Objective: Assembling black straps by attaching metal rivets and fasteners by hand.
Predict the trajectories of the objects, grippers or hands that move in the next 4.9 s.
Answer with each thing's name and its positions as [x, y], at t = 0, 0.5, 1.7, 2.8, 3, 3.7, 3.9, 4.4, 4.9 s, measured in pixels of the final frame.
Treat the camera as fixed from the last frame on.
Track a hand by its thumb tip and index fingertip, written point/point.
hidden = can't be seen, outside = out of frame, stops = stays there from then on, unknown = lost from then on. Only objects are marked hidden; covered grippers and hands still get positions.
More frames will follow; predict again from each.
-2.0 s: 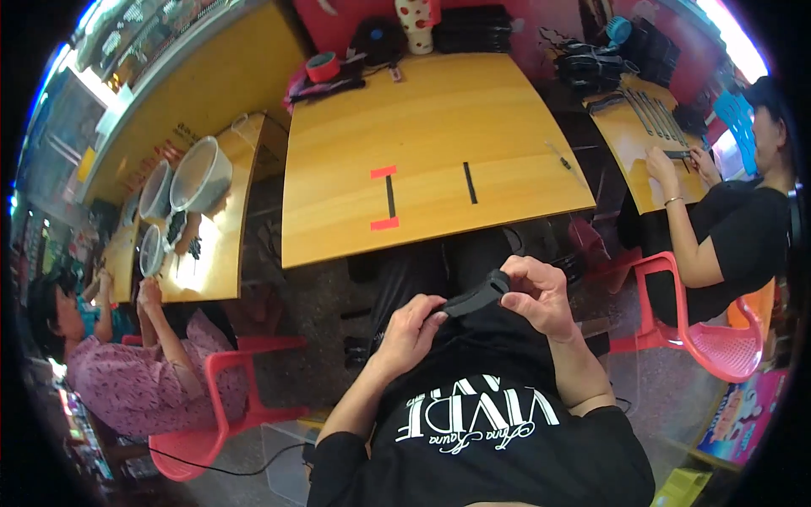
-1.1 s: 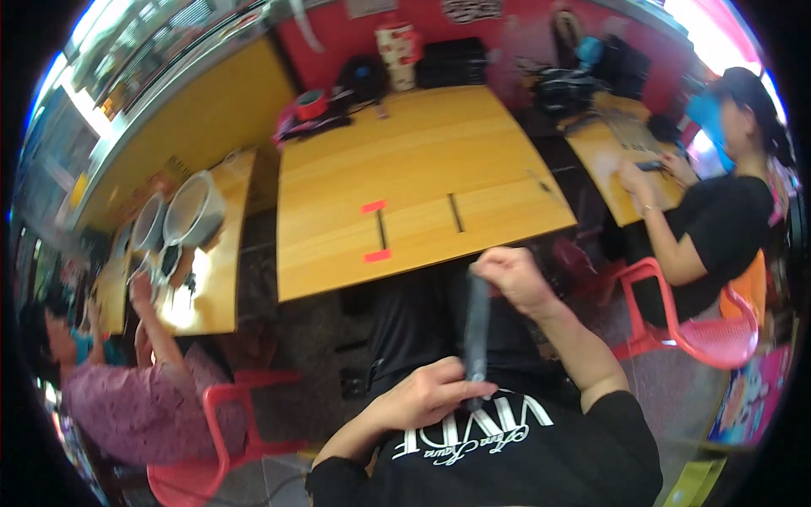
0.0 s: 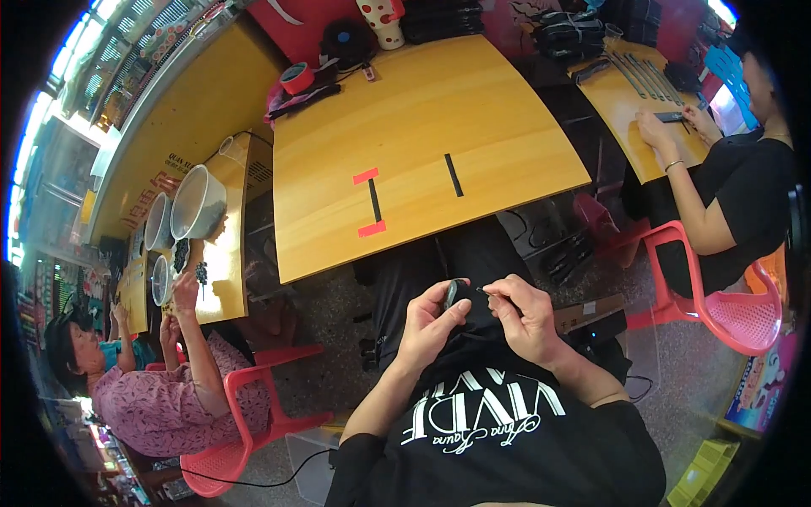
bunch of black straps: [451, 295] [448, 297] [451, 296] [446, 322] [441, 289] [448, 294] [449, 297] [452, 299] [441, 329]
small metal screwdriver: [484, 290] [462, 294] [456, 303] hidden hidden [460, 290] [459, 295] [464, 300] [450, 312]
left hand: [466, 302]/[468, 286] [460, 310]/[458, 291] [454, 302]/[463, 302] [444, 332]/[441, 332] [441, 296]/[453, 291] [449, 301]/[460, 297] [450, 303]/[461, 299] [457, 307]/[457, 297] [448, 291]/[467, 306]
right hand: [494, 296]/[488, 289] [480, 297]/[474, 291] [482, 306]/[471, 295] [581, 258]/[584, 250] [483, 304]/[478, 298] [471, 292]/[472, 290] [473, 295]/[472, 292] [472, 304]/[475, 296] [465, 304]/[480, 305]

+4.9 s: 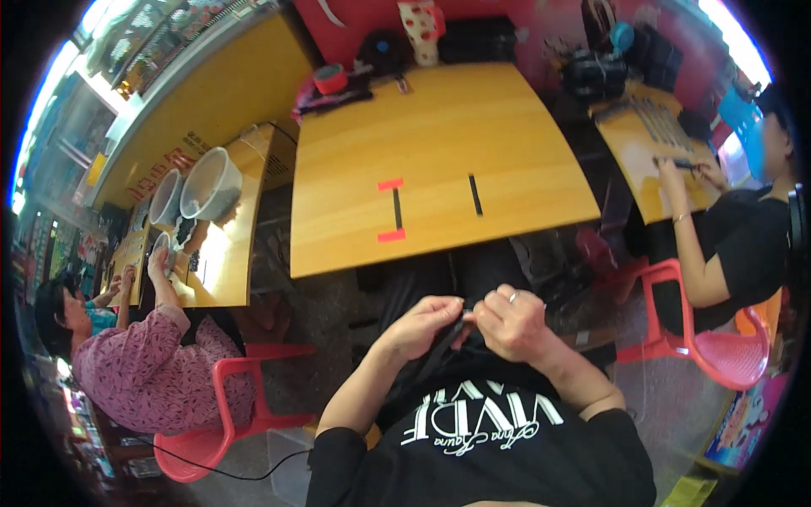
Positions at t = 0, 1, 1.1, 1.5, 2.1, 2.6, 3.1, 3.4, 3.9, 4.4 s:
bunch of black straps: [447, 337] [437, 326] [436, 326] [438, 330] [438, 331] [442, 334] [438, 330] [438, 332] [442, 334] [351, 283]
small metal screwdriver: [471, 312] [460, 284] [459, 287] [464, 298] [465, 298] [500, 278] [501, 287] [496, 281] [495, 289] hidden
left hand: [458, 301]/[474, 318] [434, 284]/[454, 304] [435, 285]/[452, 307] [443, 290]/[453, 315] [444, 296]/[457, 316] [455, 300]/[462, 320] [449, 295]/[462, 303] [454, 304]/[464, 308] [453, 307]/[467, 313] [297, 248]/[315, 246]
right hand: [474, 315]/[488, 317] [453, 309]/[474, 285] [453, 308]/[474, 287] [461, 308]/[482, 296] [459, 312]/[485, 296] [470, 308]/[493, 297] [467, 313]/[489, 302] [472, 313]/[494, 293] [471, 320]/[486, 311] [462, 395]/[495, 370]

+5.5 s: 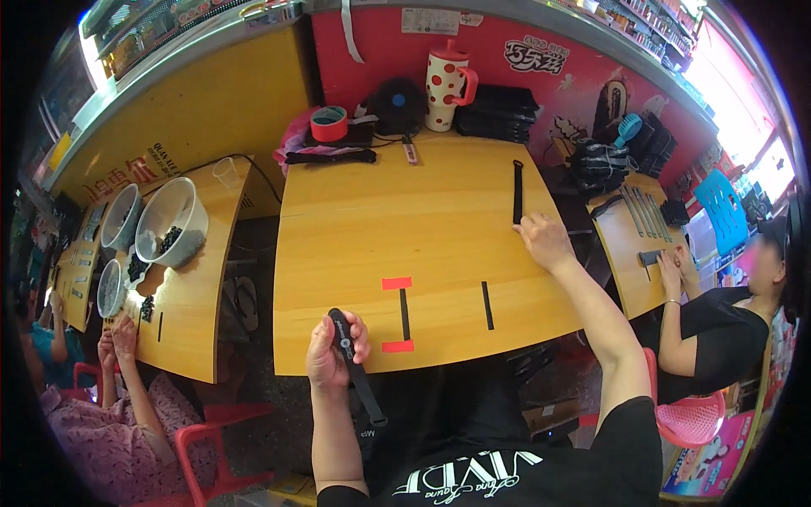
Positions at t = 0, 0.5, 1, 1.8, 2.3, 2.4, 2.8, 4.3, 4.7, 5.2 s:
bunch of black straps: [354, 364] [351, 367] [405, 394] [453, 439] [456, 437] [456, 437] [457, 436] [479, 420] [432, 416] [462, 412]
small metal screwdriver: hidden hidden hidden [477, 416] [482, 413] [483, 414] [482, 413] [498, 417] [491, 416] [482, 414]
left hand: [318, 317]/[347, 320] [311, 322]/[342, 322] [385, 362]/[422, 354] [455, 416]/[472, 407] [460, 416]/[476, 405] [461, 416]/[476, 405] [461, 415]/[476, 404] [479, 431]/[466, 439] [432, 423]/[443, 416] [460, 417]/[472, 409]
right hand: [515, 229]/[527, 228] [506, 212]/[510, 199] [528, 276]/[521, 266] [487, 422]/[487, 415] [489, 420]/[492, 414] [489, 420]/[492, 414] [490, 420]/[490, 413] [494, 418]/[499, 405] [545, 399]/[546, 398] [491, 416]/[491, 413]

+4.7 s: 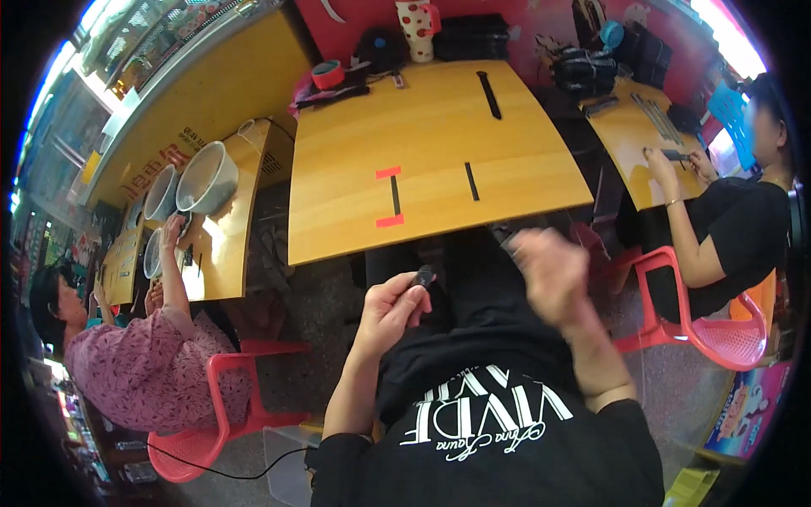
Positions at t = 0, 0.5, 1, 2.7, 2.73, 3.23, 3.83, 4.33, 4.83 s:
bunch of black straps: [422, 281] [449, 275] [471, 301] hidden hidden [458, 284] [448, 311] [438, 299] [450, 310]
left hand: [421, 288]/[433, 283] [447, 278]/[462, 275] [470, 309]/[470, 299] unknown
right hand: [526, 248]/[521, 240] [479, 279]/[477, 273] [481, 286]/[472, 274] [482, 284]/[482, 279] [482, 284]/[481, 279] [471, 290]/[480, 284] [467, 278]/[481, 284] [460, 295]/[479, 293] [465, 288]/[489, 272]

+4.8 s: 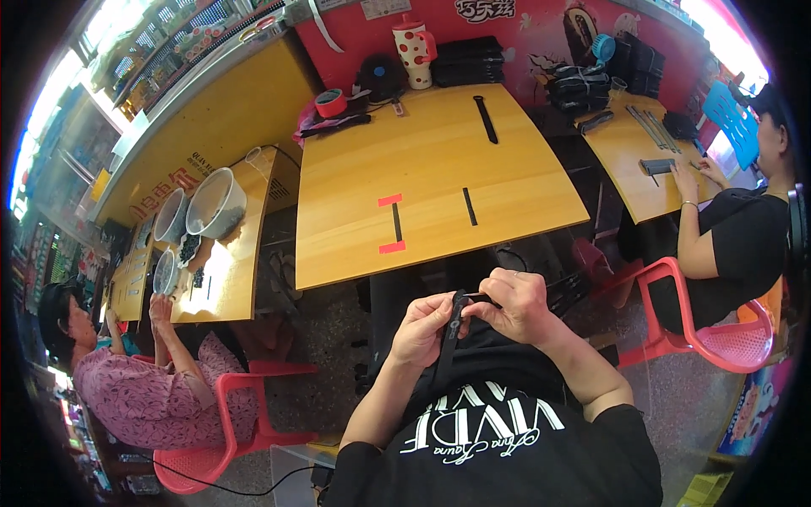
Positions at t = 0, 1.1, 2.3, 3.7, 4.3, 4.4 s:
bunch of black straps: [451, 333] [452, 337] [379, 291] [435, 314] [439, 346] [441, 347]
small metal screwdriver: [475, 295] hidden hidden hidden [454, 304] [464, 311]
left hand: [448, 300]/[468, 305] [449, 302]/[469, 307] [354, 259]/[373, 262] [436, 283]/[457, 294] [437, 307]/[455, 303] [440, 311]/[458, 305]
right hand: [465, 312]/[488, 296] [471, 306]/[500, 308] [454, 369]/[480, 354] [456, 149]/[463, 148] [464, 307]/[458, 301] [473, 315]/[468, 310]

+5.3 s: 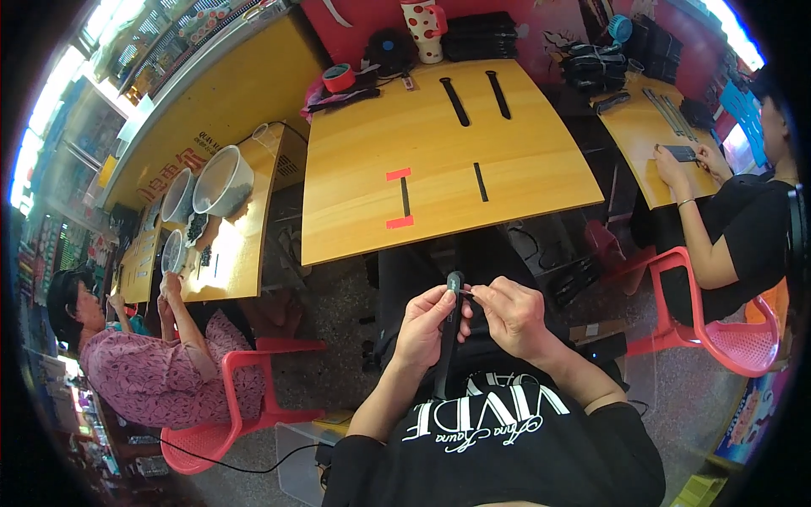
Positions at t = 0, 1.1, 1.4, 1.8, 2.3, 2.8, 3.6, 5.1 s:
bunch of black straps: [449, 327] [463, 304] [412, 307] [431, 312] [439, 309] [450, 303] [449, 324] [342, 327]
left hand: [449, 292]/[468, 288] [463, 313]/[465, 311] [416, 315]/[425, 317] [436, 297]/[450, 295] [443, 300]/[455, 297] [452, 309]/[454, 298] [451, 286]/[467, 285] [306, 288]/[322, 287]
right hand: [483, 299]/[477, 291] [472, 311]/[477, 328] [588, 257]/[583, 273] [461, 302]/[461, 300] [465, 300]/[464, 299] [462, 304]/[477, 303] [456, 309]/[479, 300] [476, 74]/[478, 76]

